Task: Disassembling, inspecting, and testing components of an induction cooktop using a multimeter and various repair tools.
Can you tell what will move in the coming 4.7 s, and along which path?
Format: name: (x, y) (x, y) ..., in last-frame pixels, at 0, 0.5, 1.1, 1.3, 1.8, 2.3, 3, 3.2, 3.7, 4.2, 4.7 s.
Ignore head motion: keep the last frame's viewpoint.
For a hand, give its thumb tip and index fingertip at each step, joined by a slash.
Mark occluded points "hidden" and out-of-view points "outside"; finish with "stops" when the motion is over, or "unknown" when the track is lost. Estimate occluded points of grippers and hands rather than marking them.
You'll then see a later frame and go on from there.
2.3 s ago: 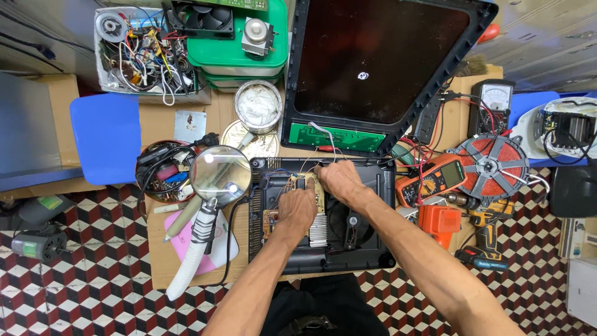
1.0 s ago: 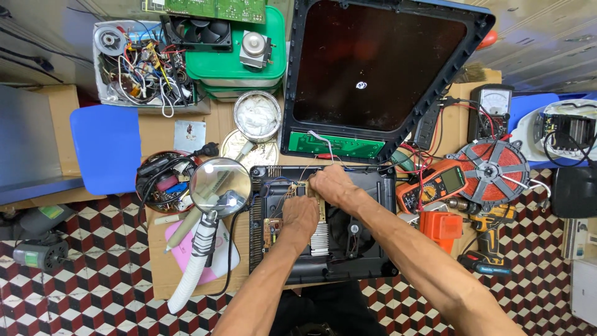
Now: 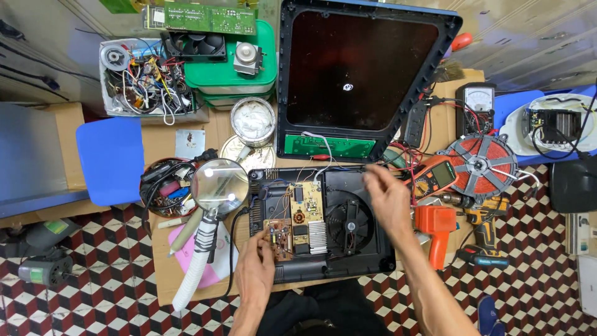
test lead with red and black alligator clips: (350, 169) (329, 166) (328, 166) (329, 168) (330, 171) (336, 164) (334, 164) (333, 169) outside (592, 35) (531, 87)
left hand: (267, 243)/(265, 229) (309, 184)/(306, 178) (305, 181)/(301, 181) (309, 185)/(304, 184) (313, 185)/(309, 182) (316, 187)/(311, 184) (310, 184)/(306, 184) (307, 183)/(304, 184) (303, 187)/(300, 186) (298, 199)/(289, 186) (245, 253)/(238, 241)
right hand: (367, 176)/(366, 166) (330, 177)/(328, 165) (333, 175)/(329, 165) (337, 168)/(335, 158) (332, 173)/(329, 165) (346, 166)/(345, 162) (341, 170)/(341, 167) (339, 173)/(344, 169) outside outside (389, 242)/(394, 236)

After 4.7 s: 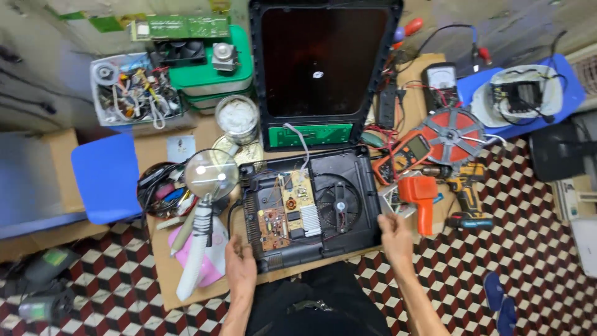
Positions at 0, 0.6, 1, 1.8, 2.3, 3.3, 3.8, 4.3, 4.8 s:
black cooktop base with circuit boards and fan: (311, 209) (304, 209) (322, 221) (330, 264) (331, 261) (306, 312) outside (58, 296) (21, 192)
left hand: (247, 245)/(239, 235) (240, 214)/(240, 215) (247, 236)/(255, 237) (258, 277)/(263, 282) (253, 277)/(259, 274) outside unknown
right hand: (382, 216)/(386, 212) (370, 207)/(375, 213) (398, 226)/(395, 231) (407, 265)/(400, 266) (405, 260)/(400, 263) (404, 272)/(400, 270) (129, 319)/(153, 295) (0, 277)/(23, 242) (268, 242)/(272, 231)

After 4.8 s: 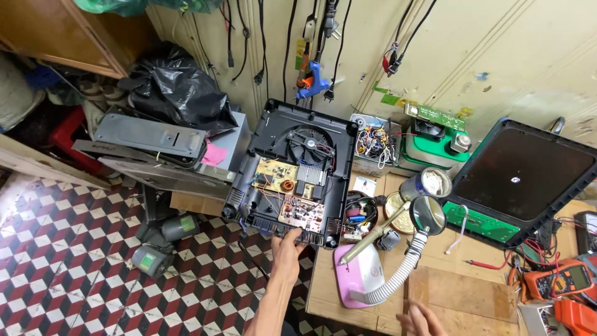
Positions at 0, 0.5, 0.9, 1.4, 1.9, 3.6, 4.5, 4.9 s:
black cooktop base with circuit boards and fan: (293, 174) (291, 160) (292, 175) (277, 258) (232, 322) (291, 224) (290, 220) (293, 206)
black power cord with plug: (252, 257) (252, 257) (252, 257) (252, 257) (252, 257) (252, 257) (343, 184) (330, 155)
left hand: (299, 229)/(295, 220) (301, 217)/(293, 207) (301, 231)/(295, 227) (279, 330)/(275, 316) outside (285, 271)/(284, 264) (286, 263)/(286, 257) (291, 248)/(288, 241)
right hand: (414, 308)/(410, 302) (381, 335)/(377, 328) (365, 328)/(361, 323) (364, 326)/(360, 321) outside unknown

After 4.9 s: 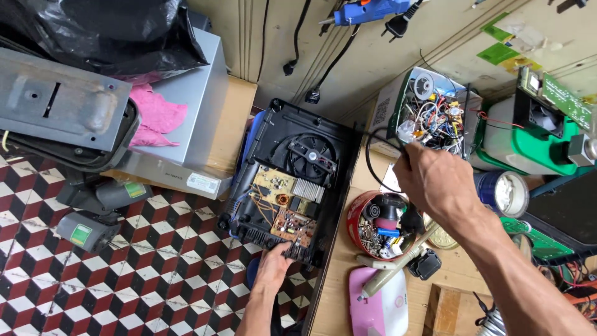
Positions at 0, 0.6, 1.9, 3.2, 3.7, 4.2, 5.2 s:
black cooktop base with circuit boards and fan: (291, 182) (296, 164) (320, 182) stops
glass cooktop cover with green control board: (560, 215) (560, 215) (560, 215) outside outside (363, 164) (328, 148)
black power cord with plug: (382, 154) (307, 143) (562, 228) (562, 228) hidden hidden hidden
left hand: (288, 243)/(284, 228) (294, 222)/(285, 212) (403, 225)/(399, 224) outside/(576, 324) outside outside/(252, 294) (203, 240)/(216, 234)
right hand: (402, 161)/(412, 167) (309, 145)/(313, 151) outside outside unknown

